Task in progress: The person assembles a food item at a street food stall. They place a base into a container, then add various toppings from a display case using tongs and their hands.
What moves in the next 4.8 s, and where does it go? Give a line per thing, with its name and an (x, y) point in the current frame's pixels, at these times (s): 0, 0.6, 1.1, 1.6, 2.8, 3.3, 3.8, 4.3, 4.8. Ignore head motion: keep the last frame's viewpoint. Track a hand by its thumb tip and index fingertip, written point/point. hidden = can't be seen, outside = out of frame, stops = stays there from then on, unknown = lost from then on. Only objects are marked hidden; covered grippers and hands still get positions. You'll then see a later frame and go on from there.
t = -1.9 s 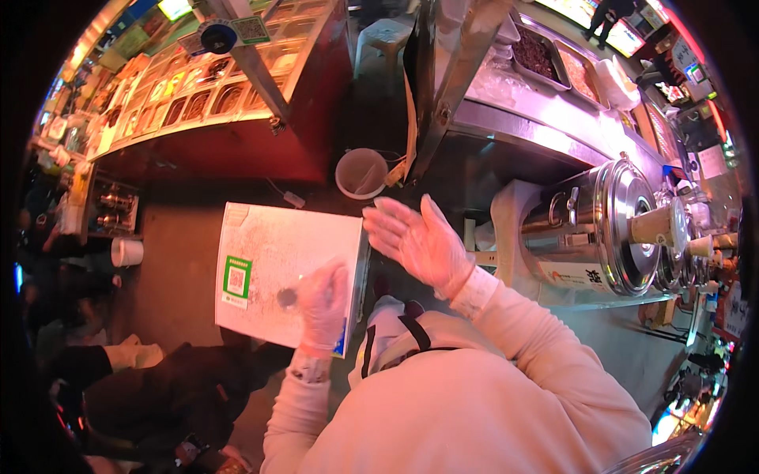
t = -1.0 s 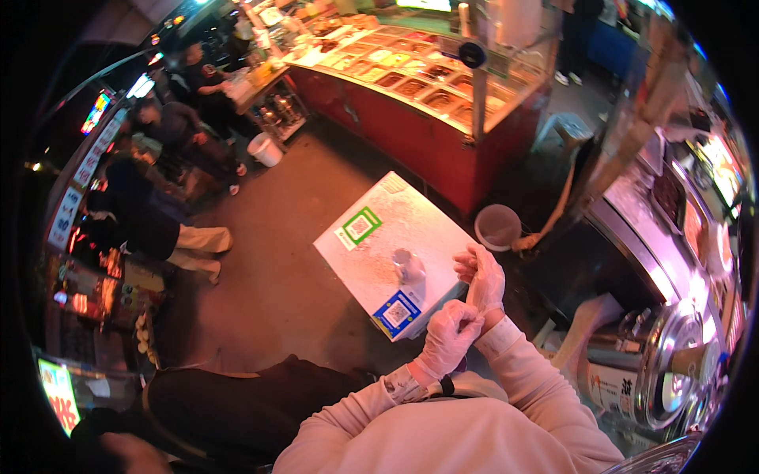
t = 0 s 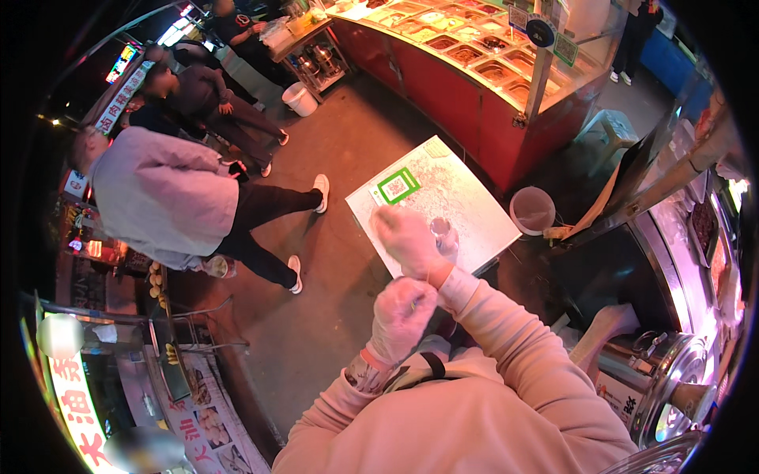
red cabinet door: (368, 53) (368, 53) (368, 53) (368, 53) (366, 61) (340, 49) (318, 61) (311, 68) (344, 62)
left hand: (431, 298)/(426, 298) (356, 292)/(383, 290) (250, 252)/(257, 248) (259, 146)/(260, 154) (326, 80)/(326, 81) (341, 60)/(336, 66) (294, 74)/(290, 77) (281, 67)/(276, 67) (372, 72)/(372, 67)
right hand: (373, 221)/(377, 229) (282, 243)/(249, 260) (236, 214)/(239, 217) (325, 153)/(326, 161) (399, 88)/(402, 92) (345, 106)/(349, 108) (375, 75)/(377, 78) (409, 82)/(409, 80) (422, 60)/(426, 61)

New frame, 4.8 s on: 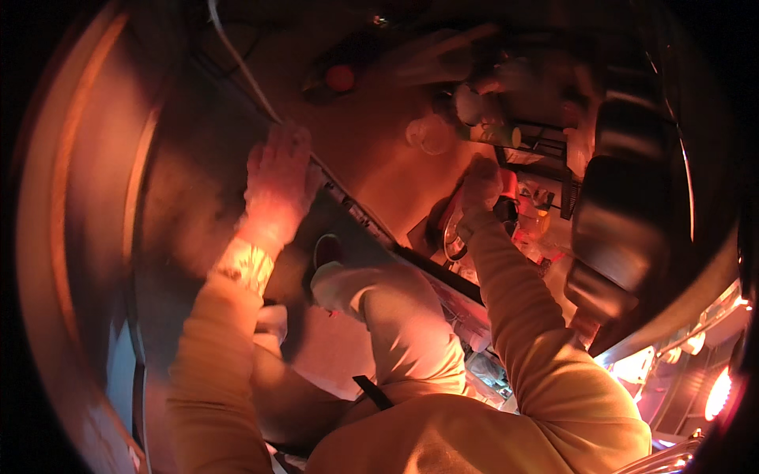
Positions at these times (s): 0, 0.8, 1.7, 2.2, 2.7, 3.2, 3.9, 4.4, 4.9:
small cardboard box with white label: hidden (573, 112) (571, 106) (585, 117) (566, 114) (548, 128) (438, 141) (424, 134) (420, 164)
translucent plastic bag: hidden hidden hidden hidden hidden (577, 126) (474, 101) (476, 125) (584, 133)
left hand: (315, 172)/(304, 129) (309, 135)/(282, 92) (307, 136)/(283, 92) (306, 136)/(284, 91) (312, 144)/(301, 109) (537, 151)/(554, 123) (452, 120)/(448, 89) (439, 161)/(443, 118) (393, 209)/(399, 171)
right hand: (476, 159)/(479, 163) (586, 130)/(582, 125) (580, 108)/(579, 101) (588, 116)/(585, 109) (582, 126)/(576, 117) (564, 144)/(562, 132) (541, 136)/(513, 106) (525, 126)/(502, 112) (590, 166)/(576, 152)

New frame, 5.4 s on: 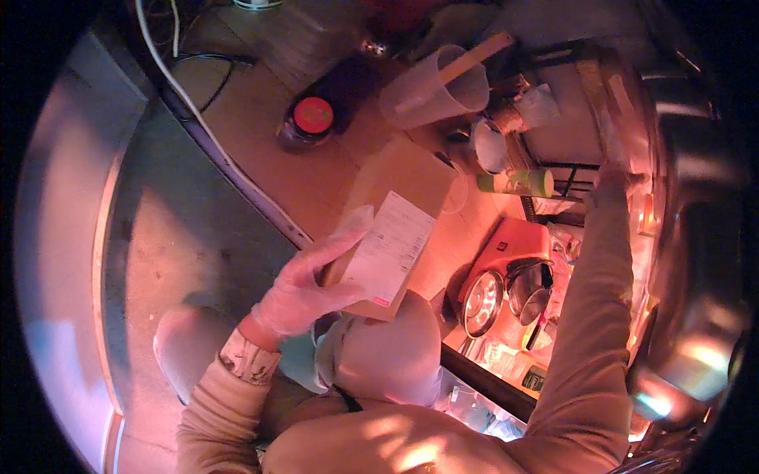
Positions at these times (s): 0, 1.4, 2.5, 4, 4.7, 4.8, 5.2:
small cardboard box with white label: (389, 228) outside hidden outside outside stops
left hand: (359, 299)/(360, 233) (266, 434)/(268, 354) unknown
right hand: (631, 157)/(614, 145) (320, 345)/(286, 303) unknown

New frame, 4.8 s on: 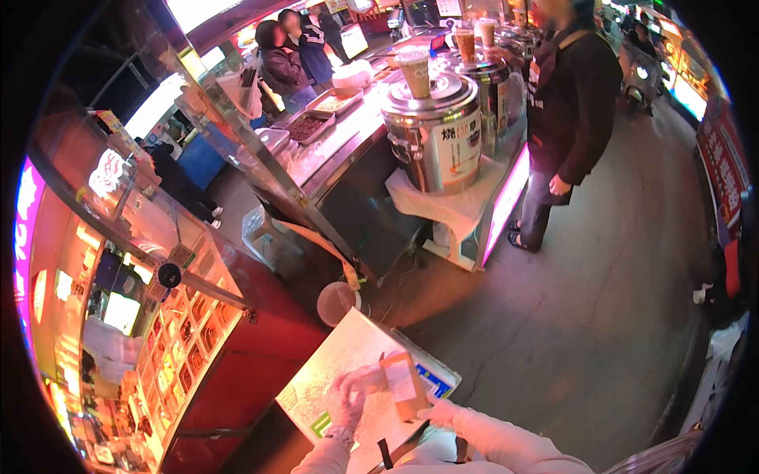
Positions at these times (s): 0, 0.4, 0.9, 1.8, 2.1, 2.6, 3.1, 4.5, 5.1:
small cardboard box with white label: (404, 385) (432, 370) hidden hidden hidden hidden hidden hidden hidden
left hand: (365, 391)/(355, 376) (422, 334)/(384, 324) (634, 193)/(632, 193) (638, 84)/(635, 82) (614, 60)/(613, 58) (568, 32)/(570, 33) (522, 32)/(521, 32) (425, 7)/(421, 11) (402, 1)/(399, 1)
right hand: (418, 411)/(423, 393) (577, 290)/(552, 305) (657, 116)/(643, 110) (625, 69)/(623, 71) (598, 31)/(595, 28) (553, 32)/(550, 31) (511, 29)/(512, 30) outside outside

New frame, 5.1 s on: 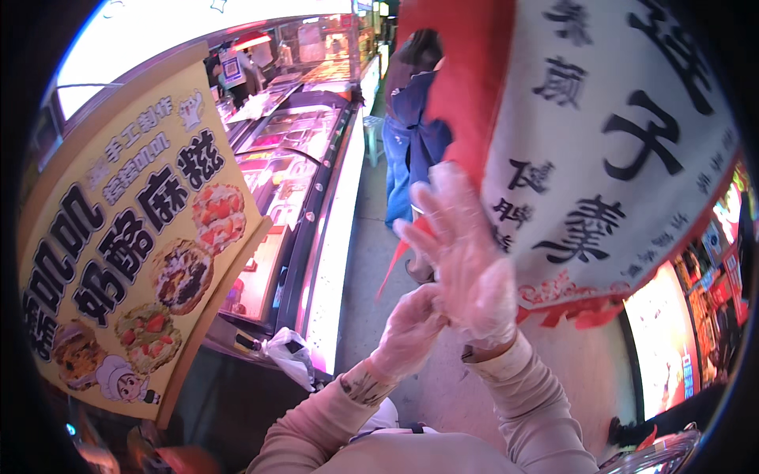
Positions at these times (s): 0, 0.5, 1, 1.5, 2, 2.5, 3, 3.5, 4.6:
white hanging banner with red fringe: (581, 160) (531, 195) hidden hidden hidden hidden hidden hidden hidden
left hand: (445, 312)/(452, 296) (472, 230)/(478, 220) (380, 210)/(382, 206) (368, 180)/(371, 181) (358, 157)/(359, 157) (337, 136)/(336, 139) (337, 133)/(335, 134) (266, 135)/(264, 139) (381, 116)/(385, 111)
right hand: (501, 264)/(453, 171) (531, 156)/(499, 129) (338, 168)/(341, 186) (343, 143)/(341, 160) (329, 125)/(328, 137) (334, 98)/(321, 110) (332, 110)/(322, 122) (327, 127)/(323, 134) (379, 124)/(377, 126)

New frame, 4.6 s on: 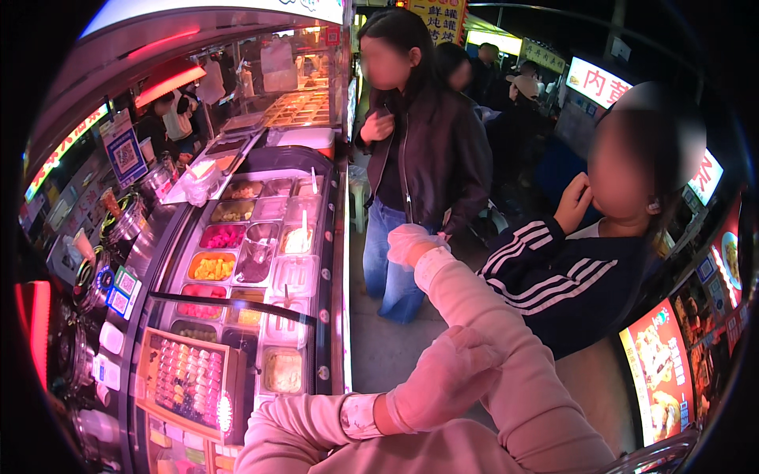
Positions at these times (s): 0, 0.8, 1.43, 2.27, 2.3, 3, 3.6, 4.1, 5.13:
left hand: (488, 375)/(497, 364) (460, 469)/(453, 464) (461, 400)/(479, 374) (394, 368)/(393, 364) (387, 362)/(386, 358) (308, 235)/(310, 232) (216, 222)/(220, 216) (272, 233)/(277, 231) (345, 395)/(344, 385)
right hand: (413, 260)/(406, 259) (406, 189)/(404, 193) (363, 176)/(362, 176) (297, 411)/(305, 402) (295, 411)/(304, 403) (312, 447)/(313, 437) (295, 388)/(283, 370) (330, 410)/(337, 412) (620, 385)/(585, 414)

